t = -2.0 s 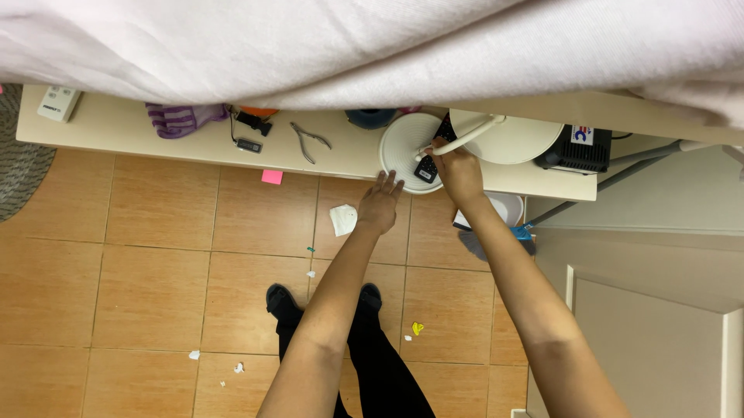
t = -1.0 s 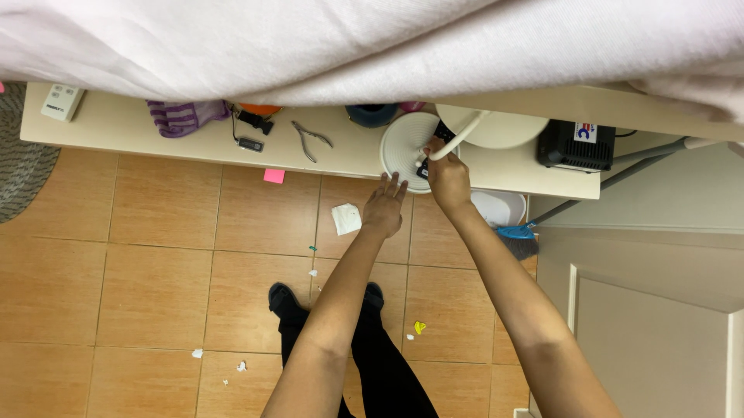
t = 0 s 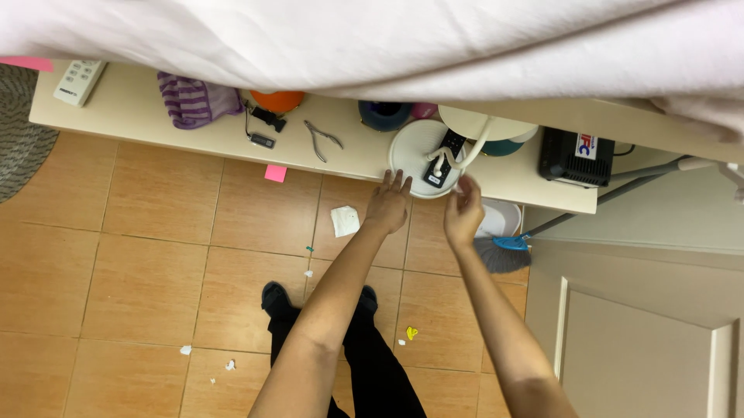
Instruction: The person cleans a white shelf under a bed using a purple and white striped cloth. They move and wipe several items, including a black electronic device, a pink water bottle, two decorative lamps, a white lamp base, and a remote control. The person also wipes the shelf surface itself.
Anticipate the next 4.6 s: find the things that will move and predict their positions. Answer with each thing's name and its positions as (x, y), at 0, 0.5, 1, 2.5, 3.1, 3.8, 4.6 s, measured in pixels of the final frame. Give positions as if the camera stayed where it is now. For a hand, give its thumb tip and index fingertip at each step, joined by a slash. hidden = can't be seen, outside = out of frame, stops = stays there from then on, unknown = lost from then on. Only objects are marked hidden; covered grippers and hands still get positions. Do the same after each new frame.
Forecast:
purple and white striped cloth: (195, 101) (195, 101) (202, 79) (301, 166) (401, 209) (436, 215) (413, 260)
white remote control: (79, 81) (79, 81) (79, 81) (290, 139) (379, 177) (399, 144) (435, 141)
left hand: (399, 209)/(409, 178) (316, 196)/(319, 167) (125, 139)/(121, 121) (292, 175)/(286, 148) (380, 196)/(387, 192) (409, 160)/(388, 145) (392, 158)/(378, 134)
right hand: (454, 190)/(465, 174) (348, 187)/(346, 180) (202, 94)/(213, 51) (312, 175)/(304, 157) (404, 221)/(398, 206) (438, 228)/(439, 220) (420, 263)/(417, 258)

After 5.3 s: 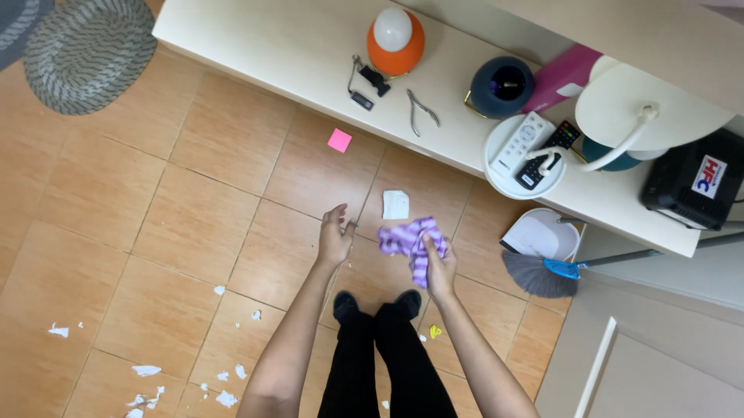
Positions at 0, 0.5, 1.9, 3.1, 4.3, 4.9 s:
purple and white striped cloth: (415, 245) (325, 200) (322, 233) (513, 196) (547, 168) (388, 186)
pink sticky note pad: (339, 140) (339, 140) (308, 220) (539, 170) (574, 151) (565, 177)
left hand: (352, 219)/(343, 203) (320, 188)/(320, 181) (302, 215)/(317, 212) (533, 171)/(518, 161) (553, 164)/(555, 140) (382, 176)/(371, 168)
right hand: (427, 236)/(428, 239) (327, 218)/(319, 209) (321, 226)/(317, 224) (560, 191)/(572, 190) (565, 176)/(591, 178) (435, 161)/(436, 149)

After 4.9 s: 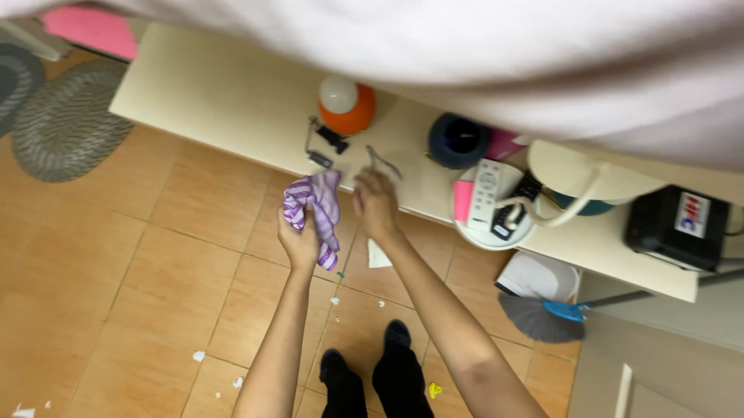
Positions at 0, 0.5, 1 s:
purple and white striped cloth: (317, 214) (314, 260) (390, 265)
metal cuticle nippers: (380, 163) (394, 165) (547, 228)
left hand: (310, 206)/(302, 199) (308, 246)/(303, 242) (389, 251)/(385, 245)
right hand: (358, 188)/(357, 178) (390, 175)/(397, 169) (549, 228)/(545, 226)

